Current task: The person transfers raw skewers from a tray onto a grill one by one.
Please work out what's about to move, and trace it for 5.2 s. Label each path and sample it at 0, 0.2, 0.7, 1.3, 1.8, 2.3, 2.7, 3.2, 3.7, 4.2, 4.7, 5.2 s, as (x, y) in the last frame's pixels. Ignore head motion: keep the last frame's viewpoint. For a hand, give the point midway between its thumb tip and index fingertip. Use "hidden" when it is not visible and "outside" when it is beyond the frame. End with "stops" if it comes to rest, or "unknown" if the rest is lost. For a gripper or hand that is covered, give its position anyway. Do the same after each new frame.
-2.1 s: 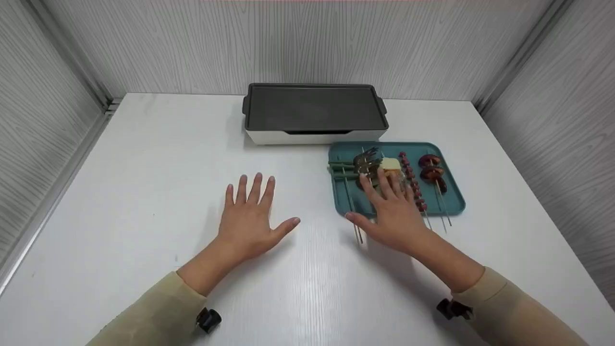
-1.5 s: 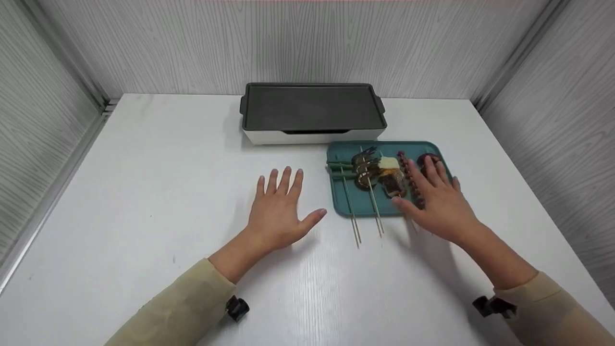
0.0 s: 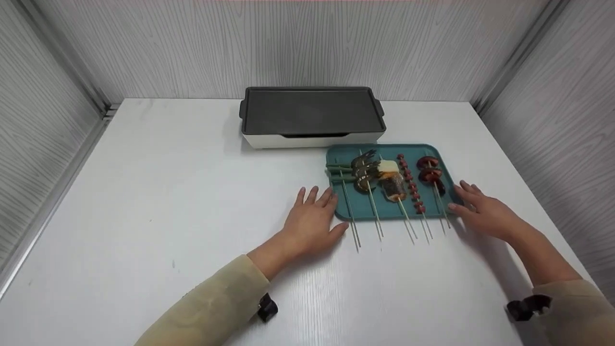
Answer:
teal plastic tray: (392, 182) (392, 182) (385, 182) (377, 183) (357, 183) (336, 184) (325, 184) (315, 184) stops
dark red octopus skewer: (431, 176) (431, 176) (431, 176) (417, 176) (398, 176) (378, 175) (368, 176) (357, 177) stops
small red sausage skewer: (411, 185) (411, 185) (411, 185) (396, 185) (377, 186) (356, 185) (345, 186) (335, 186) stops
fish and white chunk skewer: (391, 182) (391, 182) (391, 182) (376, 181) (355, 182) (336, 182) (325, 183) (315, 183) stops

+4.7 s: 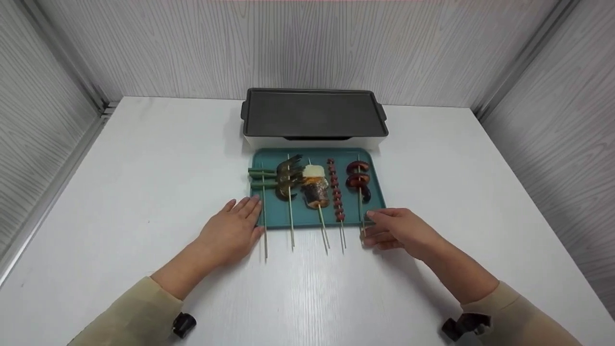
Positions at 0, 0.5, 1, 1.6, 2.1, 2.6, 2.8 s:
dark red octopus skewer: (358, 181) (358, 181) (361, 179) (366, 170) (376, 121) (374, 102) (373, 102)
right hand: (363, 212) (357, 215) (360, 213) (372, 212) (380, 167) (374, 137) (372, 134)

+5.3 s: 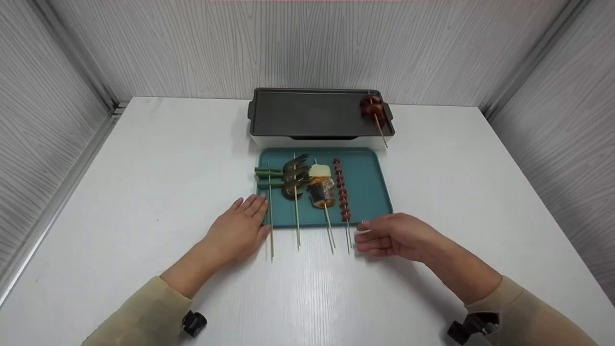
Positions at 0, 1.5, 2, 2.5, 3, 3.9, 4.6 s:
small red sausage skewer: (341, 189) (346, 188) (346, 187) (349, 183) (354, 171) (357, 125) (355, 108)
right hand: (357, 222) (348, 231) (352, 228) (355, 226) (362, 221) (360, 171) (355, 144)

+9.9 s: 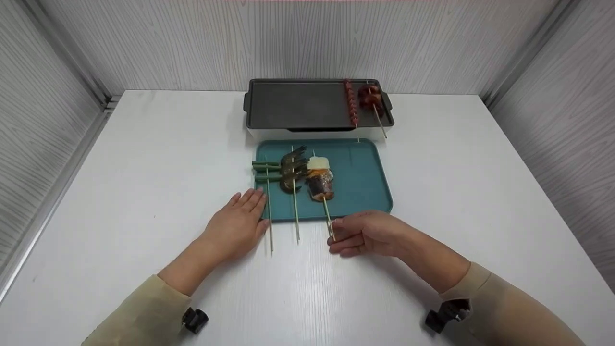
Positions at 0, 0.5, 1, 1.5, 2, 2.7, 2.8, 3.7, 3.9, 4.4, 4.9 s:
fish and white chunk skewer: (320, 179) (320, 179) (319, 179) (320, 179) (322, 178) (327, 179) (328, 179) (334, 170) (335, 166) (338, 149) (341, 117)
right hand: (328, 223) (326, 224) (325, 224) (326, 223) (330, 220) (336, 221) (336, 221) (345, 216) (347, 214) (351, 199) (348, 165)

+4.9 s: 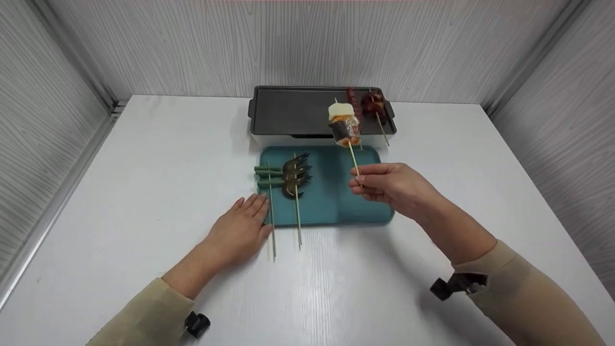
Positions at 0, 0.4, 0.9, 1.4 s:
fish and white chunk skewer: (344, 125) (344, 108) (341, 104) (337, 104)
right hand: (351, 172) (345, 150) (338, 139) (334, 135)

